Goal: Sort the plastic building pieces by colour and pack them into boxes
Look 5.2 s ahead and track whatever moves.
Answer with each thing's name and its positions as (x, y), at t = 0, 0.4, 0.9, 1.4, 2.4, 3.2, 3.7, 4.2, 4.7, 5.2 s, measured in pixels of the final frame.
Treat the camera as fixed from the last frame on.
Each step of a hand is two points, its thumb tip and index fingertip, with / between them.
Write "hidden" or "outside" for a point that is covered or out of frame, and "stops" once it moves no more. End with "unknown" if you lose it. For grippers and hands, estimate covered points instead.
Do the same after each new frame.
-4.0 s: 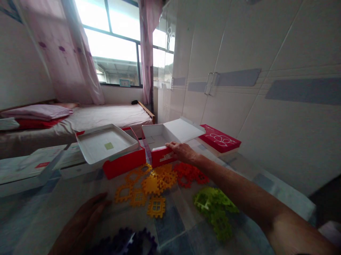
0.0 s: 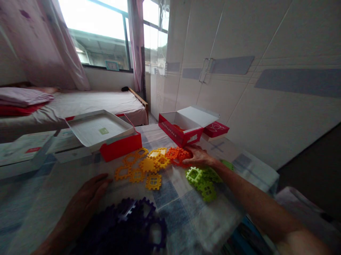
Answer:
bunch of orange building pieces: (182, 154) (183, 155) (194, 148) (193, 114) hidden hidden hidden hidden hidden hidden
small bunch of orange building pieces: (175, 159) (175, 159) (175, 159) (175, 159) (175, 159) (175, 159) (177, 152) (184, 139) (193, 124) hidden
right hand: (185, 162)/(184, 150) (184, 162)/(184, 153) (191, 149)/(194, 144) (191, 108)/(194, 106) (188, 158)/(190, 149) (174, 153)/(172, 141) (177, 160)/(176, 150) unknown

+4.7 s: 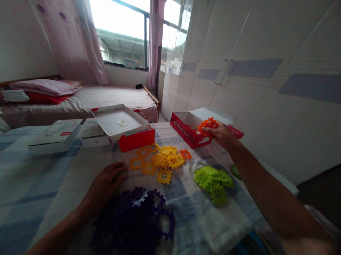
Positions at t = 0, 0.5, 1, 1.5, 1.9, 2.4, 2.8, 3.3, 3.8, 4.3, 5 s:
red box with hinged lid: (191, 130) (191, 130) (191, 130) (191, 130) (192, 131) (193, 130) (188, 126) (188, 127) (190, 127) (193, 129) (198, 129)
single orange building piece: (185, 154) (184, 152) (193, 139) hidden hidden hidden hidden hidden hidden hidden hidden
right hand: (202, 129)/(203, 127) (185, 154)/(182, 151) (196, 139)/(191, 134) (214, 125)/(217, 125) (214, 124)/(215, 125) (223, 106)/(224, 106) (195, 126)/(191, 119) (191, 129)/(191, 124) (188, 131)/(189, 127) (193, 134)/(195, 128) (183, 133)/(183, 123)

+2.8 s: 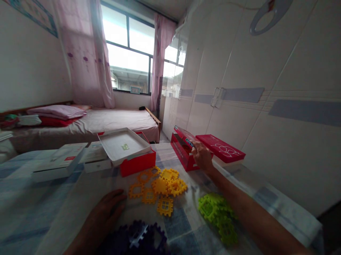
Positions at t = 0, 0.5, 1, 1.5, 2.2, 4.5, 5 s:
red box with hinged lid: (188, 149) (189, 149) (190, 149) (193, 150) (199, 151) stops
red box base with white interior: (137, 161) (137, 161) (137, 161) (137, 161) (137, 161) (276, 195) (276, 196)
right hand: (195, 148)/(191, 141) (191, 151)/(192, 145) (188, 153)/(190, 148) (193, 155)/(196, 150) (183, 155)/(183, 146) outside/(331, 223) (334, 216)/(320, 199)

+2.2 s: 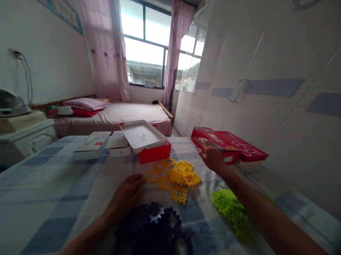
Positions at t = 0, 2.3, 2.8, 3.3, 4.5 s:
red box base with white interior: (154, 151) (303, 201) stops
white box lid with patterned top: (142, 135) hidden hidden hidden (140, 158)
single green building piece: (266, 199) (266, 199) (266, 199) (259, 198) (284, 204)
right hand: (199, 149)/(199, 140) outside outside (259, 202)/(257, 191) (291, 201)/(275, 196)

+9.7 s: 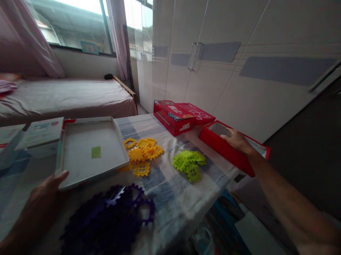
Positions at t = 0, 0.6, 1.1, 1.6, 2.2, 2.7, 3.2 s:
bunch of green building pieces: (189, 163) (189, 163) (185, 163) (190, 148) (226, 130) hidden hidden
right hand: (221, 135)/(222, 131) (221, 141)/(217, 134) (185, 178)/(183, 153) (190, 152)/(188, 146) (230, 118)/(239, 115) (164, 181)/(167, 155) (170, 171)/(168, 157)

